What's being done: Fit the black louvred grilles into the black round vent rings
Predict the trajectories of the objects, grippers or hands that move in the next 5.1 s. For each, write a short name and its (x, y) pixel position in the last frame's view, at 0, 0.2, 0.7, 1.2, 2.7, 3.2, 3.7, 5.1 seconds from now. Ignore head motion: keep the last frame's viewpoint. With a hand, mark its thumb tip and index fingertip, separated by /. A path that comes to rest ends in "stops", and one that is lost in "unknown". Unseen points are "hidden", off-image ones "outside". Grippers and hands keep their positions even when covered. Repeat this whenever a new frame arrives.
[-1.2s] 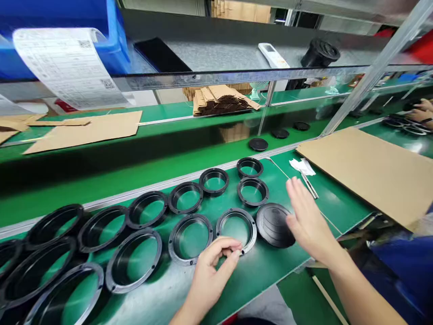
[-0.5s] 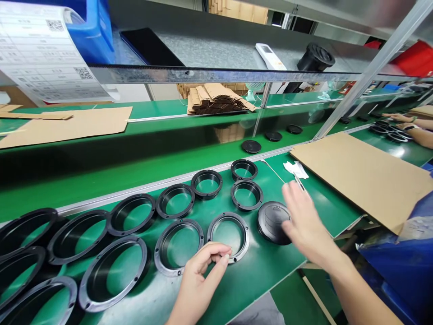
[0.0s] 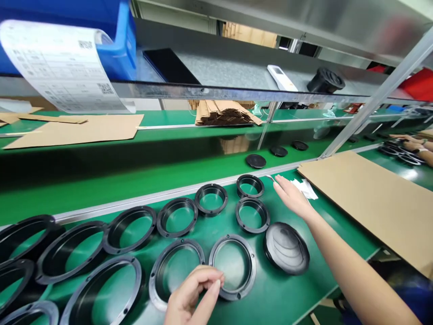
assembled black round vent: (287, 248) (287, 248) (287, 246) (305, 267) (287, 247) hidden hidden (299, 280)
black louvred grille: (256, 161) (256, 161) (256, 161) (256, 161) (256, 161) (240, 162) (199, 181) (179, 312)
right hand: (274, 187)/(275, 180) (266, 177)/(269, 173) (287, 256)/(288, 222) (326, 285)/(304, 229) (272, 236)/(276, 208) (247, 164)/(248, 167) (218, 184)/(227, 186) (223, 280)/(198, 269)

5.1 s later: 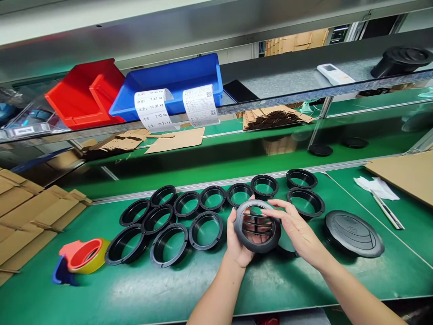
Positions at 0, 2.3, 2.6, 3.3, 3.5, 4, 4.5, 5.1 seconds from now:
black louvred grille: (257, 227) hidden (291, 241) stops
black louvred grille: (320, 150) (304, 143) (257, 164) (255, 228) (255, 229) (258, 227) (260, 227) (268, 231)
right hand: (284, 217)/(265, 213) (306, 146)/(305, 146) (270, 170)/(270, 172) (267, 214)/(254, 215) (278, 206)/(260, 206) (282, 216)/(263, 213) (287, 216)/(267, 211) (263, 270)/(259, 213)

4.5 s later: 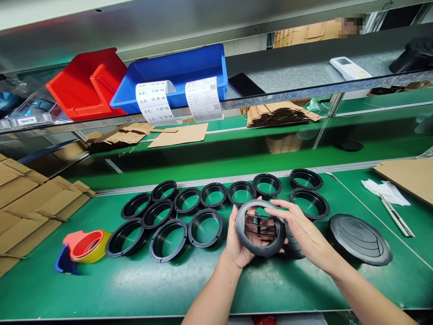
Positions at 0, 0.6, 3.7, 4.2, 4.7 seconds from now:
black louvred grille: (260, 228) (266, 233) (303, 206) stops
black louvred grille: (350, 144) (350, 144) (276, 169) (238, 229) (245, 232)
left hand: (236, 205)/(261, 200) (248, 212)/(270, 216) (263, 227)/(247, 196) (218, 213)/(236, 195) (226, 210)/(246, 197)
right hand: (290, 219)/(268, 212) (261, 272)/(260, 214) (292, 178)/(290, 182) (258, 217)/(246, 210) (272, 207)/(256, 212)

